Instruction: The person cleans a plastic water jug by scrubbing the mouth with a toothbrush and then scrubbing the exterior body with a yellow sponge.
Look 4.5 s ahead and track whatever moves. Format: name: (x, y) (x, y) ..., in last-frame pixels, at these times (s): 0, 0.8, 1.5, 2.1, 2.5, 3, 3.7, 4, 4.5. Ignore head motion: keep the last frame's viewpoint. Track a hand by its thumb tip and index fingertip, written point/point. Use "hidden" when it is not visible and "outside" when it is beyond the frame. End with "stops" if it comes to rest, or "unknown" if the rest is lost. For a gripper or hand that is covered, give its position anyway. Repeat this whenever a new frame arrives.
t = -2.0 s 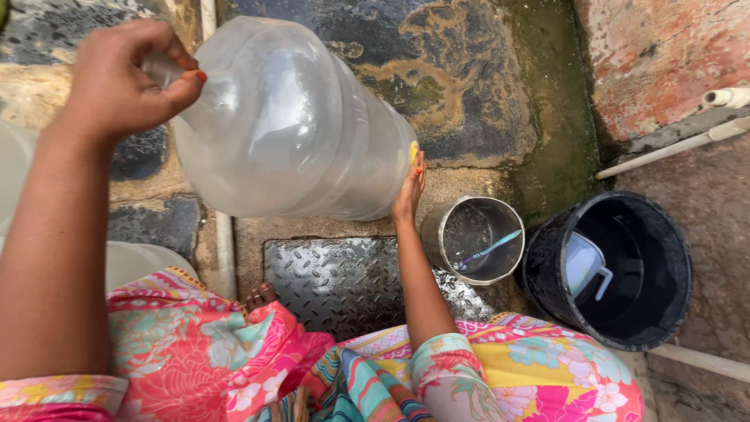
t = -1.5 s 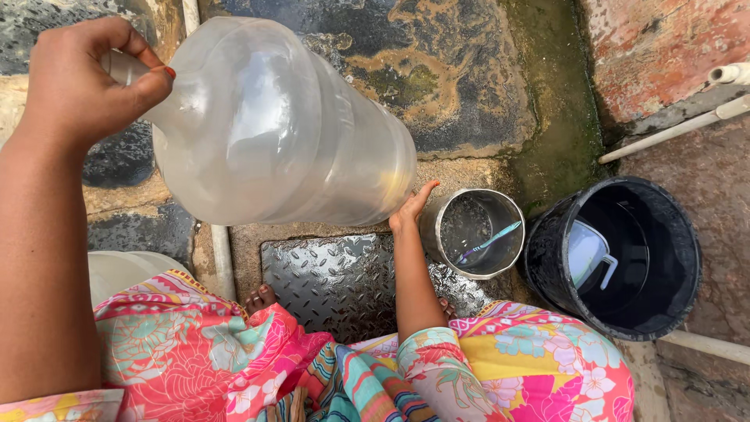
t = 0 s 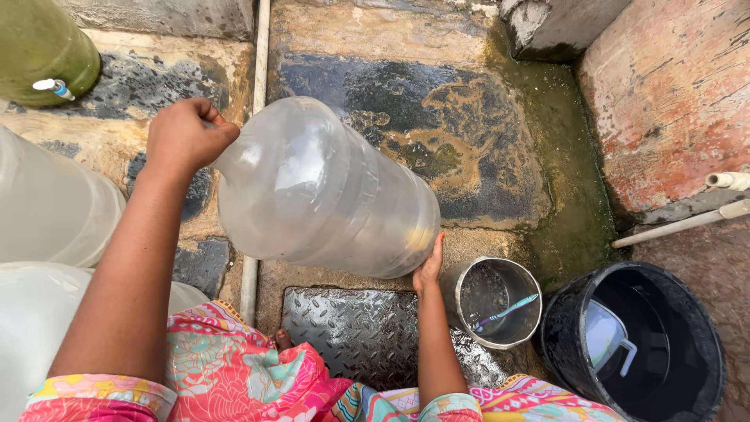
clear plastic water jug: (328, 190) (336, 190) (339, 198) (345, 202) (355, 206) (373, 186) (383, 162) (369, 169) (376, 176)
yellow sponge: (420, 238) (375, 196) (410, 198) (415, 195) (443, 211) (441, 186) (411, 138) (404, 140) (395, 148)
left hand: (229, 133)/(217, 132) (260, 140)/(223, 120) (273, 143)/(237, 122) (285, 146)/(248, 125) (329, 158)/(296, 120) (344, 127)/(324, 105) (337, 115)/(325, 100) (330, 114)/(318, 103) (312, 121)/(300, 112)
right hand: (445, 236)/(429, 227) (370, 253)/(386, 193) (404, 238)/(418, 189) (398, 238)/(422, 187) (442, 230)/(451, 203) (453, 215)/(447, 181) (377, 185)/(399, 135) (358, 178)/(389, 130) (342, 188)/(373, 138)

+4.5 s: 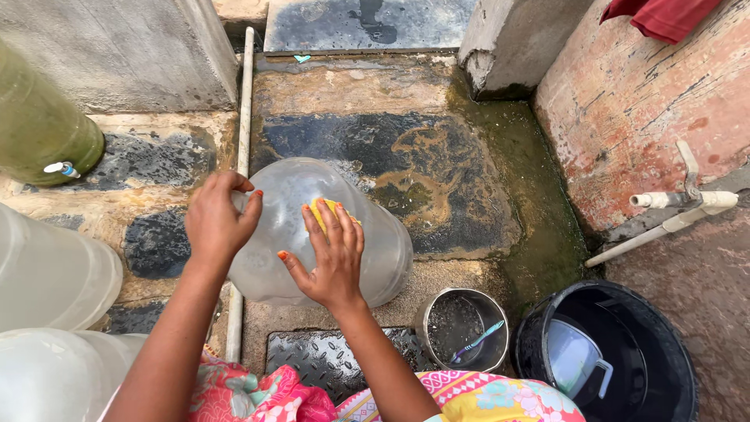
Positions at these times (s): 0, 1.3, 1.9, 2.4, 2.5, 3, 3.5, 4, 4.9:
yellow sponge: (326, 213) (351, 196) (334, 194) (340, 183) (344, 183) (361, 192) (361, 193) (359, 197) (360, 199)
left hand: (256, 196)/(245, 191) (287, 178)/(273, 171) (300, 186)/(280, 180) (319, 185)/(302, 178) (322, 185)/(304, 177) (325, 176)/(308, 172) stops
right hand: (282, 253)/(306, 207) (323, 224)/(339, 191) (307, 225)/(314, 187) (311, 237)/(330, 179) (312, 236)/(332, 179) (315, 225)/(330, 179) stops

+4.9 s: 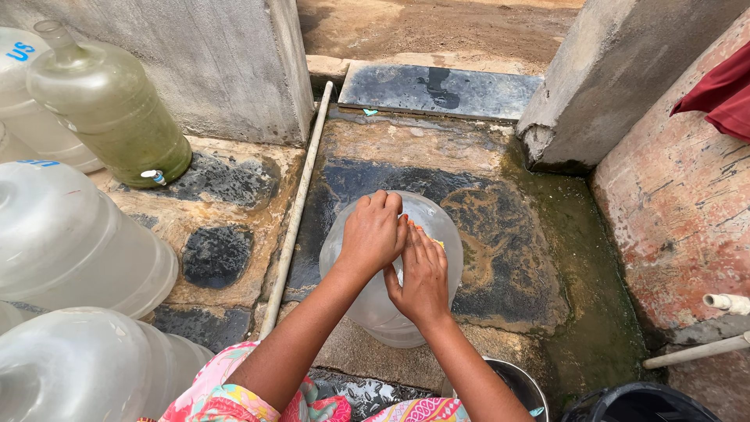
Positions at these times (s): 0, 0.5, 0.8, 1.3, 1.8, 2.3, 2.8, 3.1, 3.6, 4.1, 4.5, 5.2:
clear plastic water jug: (390, 268) (391, 269) (391, 269) (390, 269) (391, 268) (379, 271) (377, 270) (373, 269) (374, 266) (373, 267) (376, 279) (379, 274)
yellow sponge: (432, 244) (433, 243) (433, 244) (432, 244) (417, 235) (419, 228) (411, 234) (405, 240) (393, 250) (370, 276) (408, 253) (416, 243)
left hand: (401, 220)/(393, 212) (402, 220)/(393, 213) (402, 220)/(392, 213) (401, 219)/(392, 213) (397, 230)/(397, 206) (385, 243)/(383, 220) (377, 240)/(378, 220) (375, 238)/(377, 219) (373, 230)/(372, 212) (366, 234)/(367, 216) (364, 250)/(374, 229) (376, 238)/(382, 216)

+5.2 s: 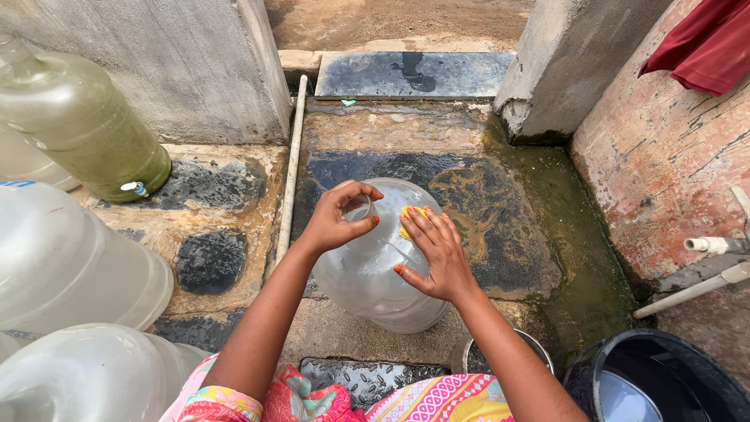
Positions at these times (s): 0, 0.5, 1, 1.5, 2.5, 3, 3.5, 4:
clear plastic water jug: (381, 254) (381, 250) (378, 252) (379, 261) (363, 263) (359, 261) (358, 273) (357, 277)
yellow sponge: (412, 222) (393, 248) (394, 250) (424, 218) (387, 243) (384, 239) (387, 235) (354, 296)
left hand: (374, 221)/(378, 199) (376, 212)/(375, 191) (376, 216)/(374, 193) (373, 232)/(378, 209) (365, 241)/(362, 216) (362, 237)/(360, 214) (360, 238)/(356, 216) (356, 243)/(349, 224)
right hand: (397, 267)/(403, 218) (376, 297)/(370, 251) (381, 292)/(374, 249) (423, 243)/(422, 206) (366, 295)/(380, 237) (366, 290)/(380, 237) (366, 285)/(384, 226) (335, 341)/(333, 295)

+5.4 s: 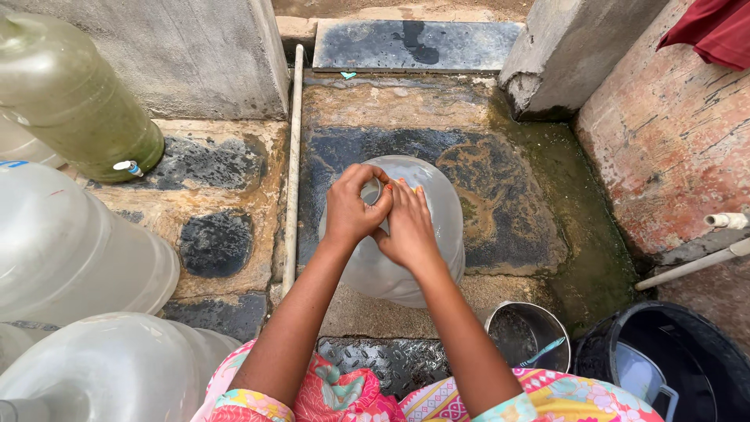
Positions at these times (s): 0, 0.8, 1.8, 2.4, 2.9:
clear plastic water jug: (393, 231) (383, 236) (373, 245) (373, 231) (368, 234)
yellow sponge: (404, 191) (421, 214) (447, 231) (430, 220) hidden
left hand: (387, 186)/(381, 177) (365, 200)/(355, 189) (332, 193)/(317, 182) (309, 192)/(292, 185) (302, 191)/(284, 184)
right hand: (369, 229)/(387, 182) (375, 256)/(411, 208) (450, 240)/(448, 225) (424, 250)/(431, 220) (461, 252)/(459, 258)

